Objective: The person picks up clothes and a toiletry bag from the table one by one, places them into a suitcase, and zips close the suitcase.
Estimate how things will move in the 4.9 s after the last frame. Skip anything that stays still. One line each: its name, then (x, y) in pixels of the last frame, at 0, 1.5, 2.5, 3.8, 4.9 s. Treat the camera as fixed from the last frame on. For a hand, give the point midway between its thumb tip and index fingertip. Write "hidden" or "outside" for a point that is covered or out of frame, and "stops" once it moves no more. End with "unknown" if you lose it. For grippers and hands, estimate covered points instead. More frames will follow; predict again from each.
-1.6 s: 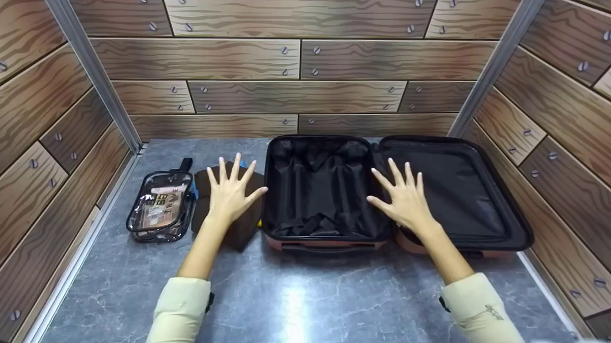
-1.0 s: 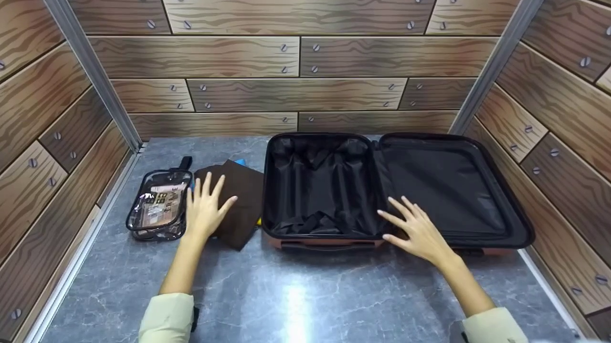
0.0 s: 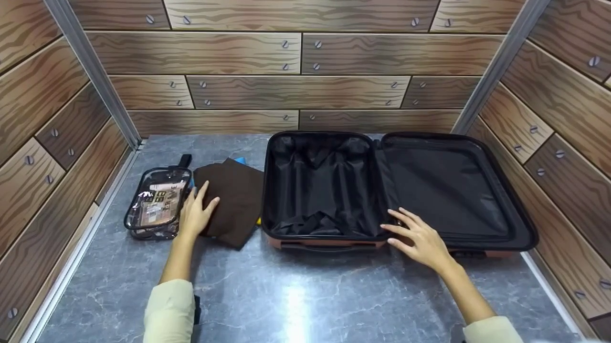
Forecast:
folded brown garment: (230, 201) (229, 203) (231, 202) (227, 189) (240, 180)
left hand: (225, 194) (234, 198) (233, 189) (222, 177) (235, 166)

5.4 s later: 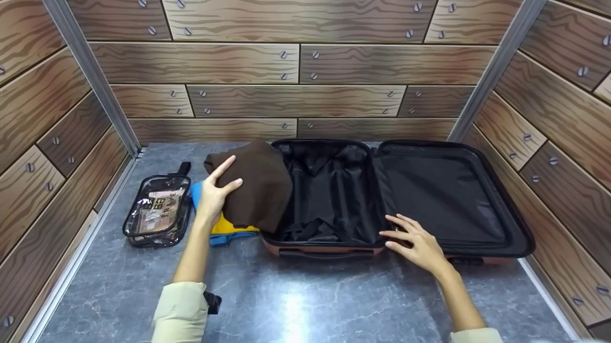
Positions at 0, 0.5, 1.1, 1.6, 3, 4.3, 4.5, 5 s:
folded brown garment: (255, 185) (272, 183) (291, 184) (307, 185) (330, 182) (322, 196) stops
left hand: (250, 172) (267, 170) (289, 170) (307, 171) (328, 169) (317, 195) (316, 196) (310, 190)

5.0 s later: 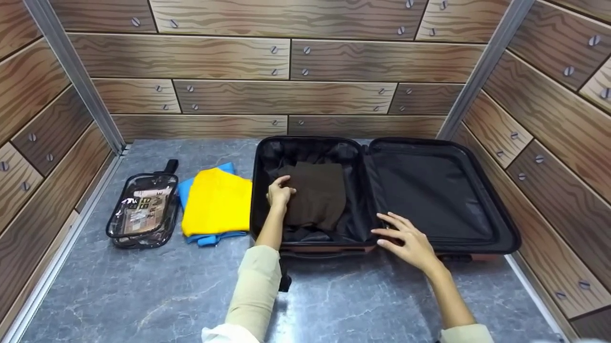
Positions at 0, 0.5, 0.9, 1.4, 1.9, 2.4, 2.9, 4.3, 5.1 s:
left hand: (301, 188) (297, 181) (287, 173) (255, 201) (265, 208) (266, 207) (236, 198) (214, 206) (220, 203)

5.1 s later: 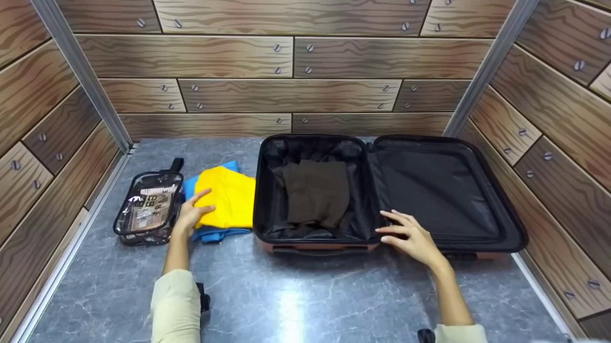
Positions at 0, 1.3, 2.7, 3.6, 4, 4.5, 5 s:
folded yellow garment: (224, 198) (221, 185) (221, 164) (256, 162) (274, 164) (291, 168) (309, 172)
left hand: (224, 201) (221, 184) (222, 164) (254, 163) (272, 165) (291, 168) (308, 171)

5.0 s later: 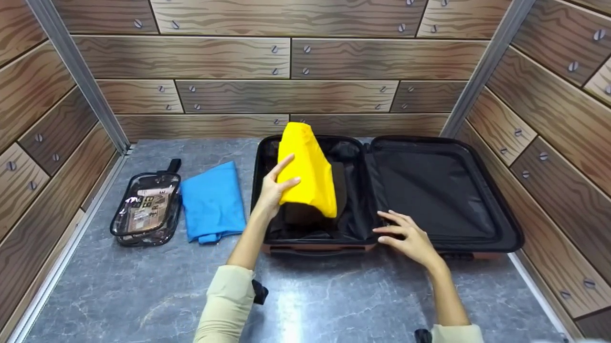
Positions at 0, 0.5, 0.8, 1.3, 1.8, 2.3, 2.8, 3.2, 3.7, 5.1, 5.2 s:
folded yellow garment: (306, 172) (323, 177) (329, 181) (326, 186) (323, 190) (318, 197) stops
left hand: (305, 171) (323, 175) (329, 178) (330, 184) (323, 187) (312, 195) (308, 202) (305, 199) (298, 188) (210, 197) (208, 204)

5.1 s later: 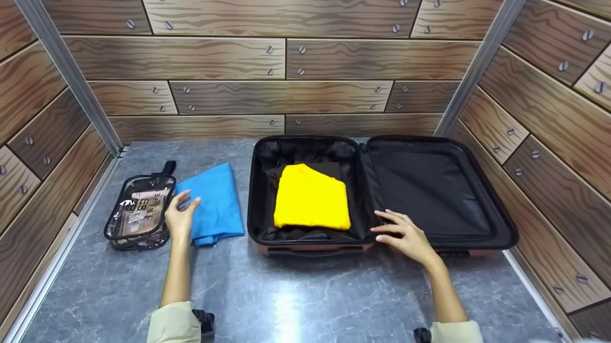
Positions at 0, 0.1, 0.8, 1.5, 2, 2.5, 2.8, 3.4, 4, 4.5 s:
left hand: (206, 199) (204, 206) (200, 220) (212, 211) (215, 209) (218, 208) (218, 208) (221, 209) (220, 213) (225, 214)

